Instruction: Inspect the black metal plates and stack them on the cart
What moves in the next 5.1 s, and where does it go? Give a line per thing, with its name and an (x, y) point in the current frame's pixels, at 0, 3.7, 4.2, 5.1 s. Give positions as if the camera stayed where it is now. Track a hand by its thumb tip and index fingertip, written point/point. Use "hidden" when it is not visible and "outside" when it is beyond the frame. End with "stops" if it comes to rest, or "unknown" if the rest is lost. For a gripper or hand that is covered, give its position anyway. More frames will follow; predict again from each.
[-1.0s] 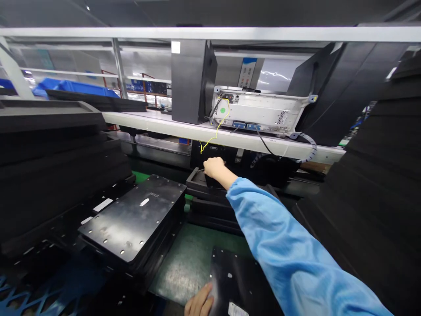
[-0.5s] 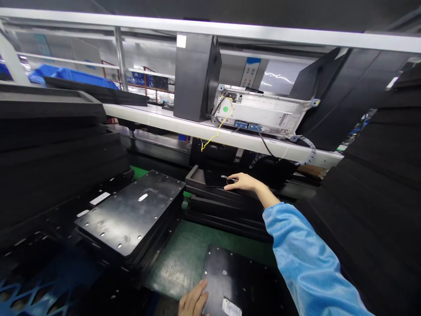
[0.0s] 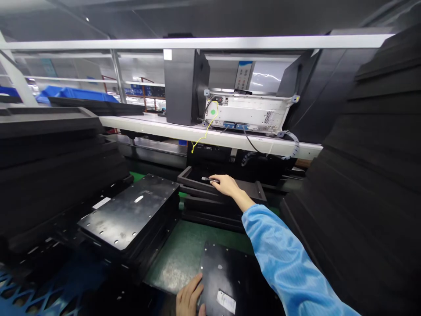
black metal plate with long white label: (234, 283) hidden outside outside
thin metal pry tool: (209, 179) hidden hidden outside

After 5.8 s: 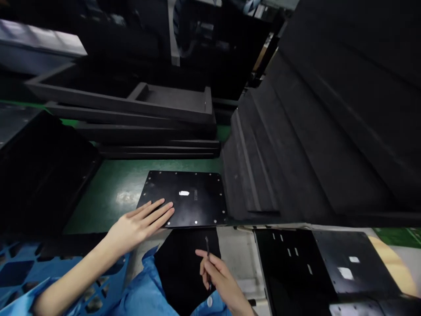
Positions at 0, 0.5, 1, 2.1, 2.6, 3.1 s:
black metal plate with small oval label: (184, 198) (182, 199) (181, 199) (181, 199) (180, 201) (185, 176)
thin metal pry tool: (208, 252) (209, 242) (207, 240) (204, 240) (209, 241) (211, 239)
left hand: (160, 223)/(176, 212) (188, 184)/(188, 174) (195, 181)/(194, 173) (196, 182)/(194, 173) (179, 226)/(192, 208) (193, 167)/(191, 167)
right hand: (206, 259)/(195, 251) (210, 252)/(203, 253) (206, 249)/(199, 248) (203, 245)/(197, 241) (216, 251)/(207, 253) (203, 240)/(205, 224)

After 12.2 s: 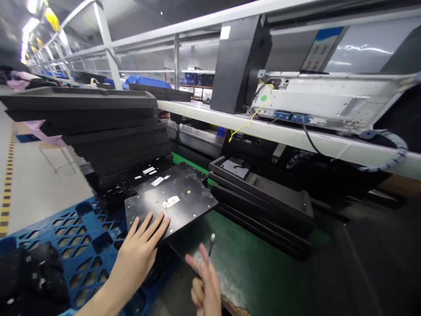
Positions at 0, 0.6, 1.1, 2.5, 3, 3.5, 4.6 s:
black metal plate with yellow sticker: (171, 202) (222, 286) (254, 284) (251, 280) (251, 280) (260, 274) hidden
thin metal pry tool: (210, 248) outside outside outside outside outside (242, 308)
left hand: (150, 240)/(171, 218) outside/(220, 313) (229, 293)/(236, 281) (271, 278)/(270, 261) outside/(259, 293) (269, 298)/(263, 281) unknown
right hand: (204, 254)/(199, 247) outside outside outside unknown

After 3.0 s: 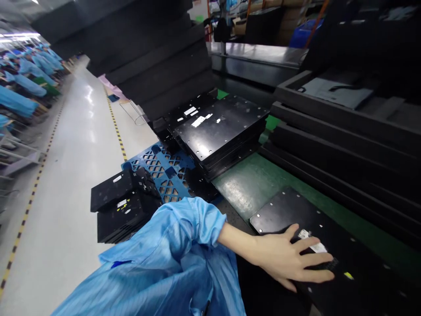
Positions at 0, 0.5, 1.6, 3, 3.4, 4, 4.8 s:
black metal plate with yellow sticker: (322, 255) (362, 275) hidden outside stops
thin metal pry tool: outside outside (302, 281) hidden hidden outside hidden
display panel with ribbon cable: hidden hidden hidden (398, 248) outside hidden hidden
left hand: (308, 292)/(335, 276) (366, 304)/(356, 277) unknown

